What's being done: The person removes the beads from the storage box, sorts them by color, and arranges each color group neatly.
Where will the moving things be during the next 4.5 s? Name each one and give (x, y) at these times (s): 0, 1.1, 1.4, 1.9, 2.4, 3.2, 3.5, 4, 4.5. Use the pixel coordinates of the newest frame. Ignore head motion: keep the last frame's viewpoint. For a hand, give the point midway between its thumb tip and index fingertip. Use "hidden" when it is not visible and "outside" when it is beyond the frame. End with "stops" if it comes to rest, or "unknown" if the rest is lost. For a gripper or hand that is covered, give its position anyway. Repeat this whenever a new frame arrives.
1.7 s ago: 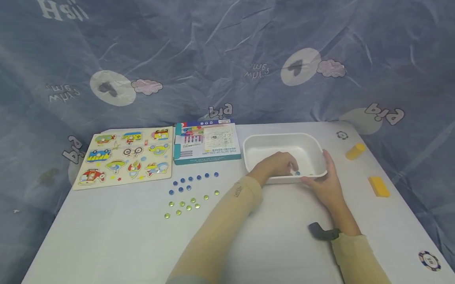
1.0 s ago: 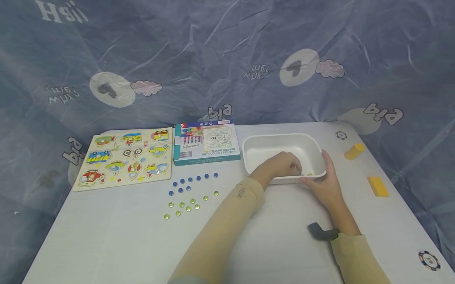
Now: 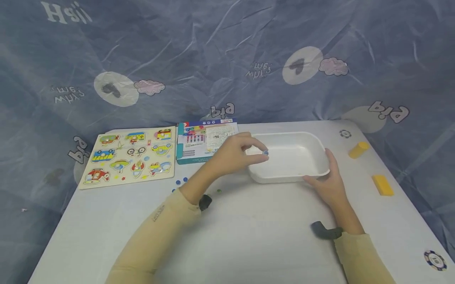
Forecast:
blue glass bead: (265, 152) (200, 185) stops
left hand: (272, 155) (206, 188) (205, 188) (207, 186) (257, 167) (305, 170) (306, 173) (312, 176) (312, 172)

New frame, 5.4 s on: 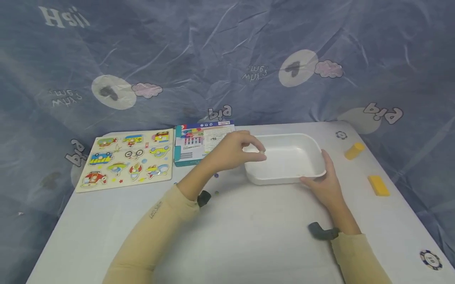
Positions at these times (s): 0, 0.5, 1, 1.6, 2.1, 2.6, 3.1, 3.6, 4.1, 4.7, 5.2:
yellow-green glass bead: (262, 153) (213, 184) (211, 203) stops
yellow-green glass bead: hidden hidden hidden hidden hidden hidden hidden hidden hidden (303, 161) (283, 149)
left hand: (270, 156) (220, 187) (220, 208) (218, 207) (227, 198) (277, 170) (300, 170) (306, 173) (307, 178) (310, 163) (290, 152)

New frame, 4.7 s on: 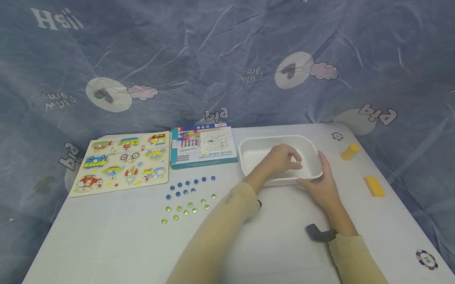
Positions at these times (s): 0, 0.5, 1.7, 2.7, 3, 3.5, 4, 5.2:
yellow-green glass bead: (300, 163) (279, 151) (217, 206) hidden hidden hidden hidden (215, 206)
left hand: (306, 165) (287, 154) (225, 209) (229, 203) (254, 186) (285, 169) (300, 174) (308, 173)

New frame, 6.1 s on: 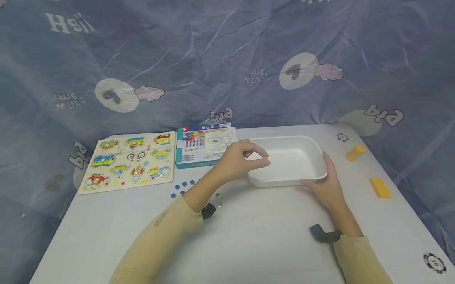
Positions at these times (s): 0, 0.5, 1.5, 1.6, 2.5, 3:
yellow-green glass bead: (266, 158) (230, 189) (229, 202) (229, 202) (228, 203) hidden
left hand: (274, 161) (239, 191) (237, 205) (237, 205) (262, 172) (275, 176)

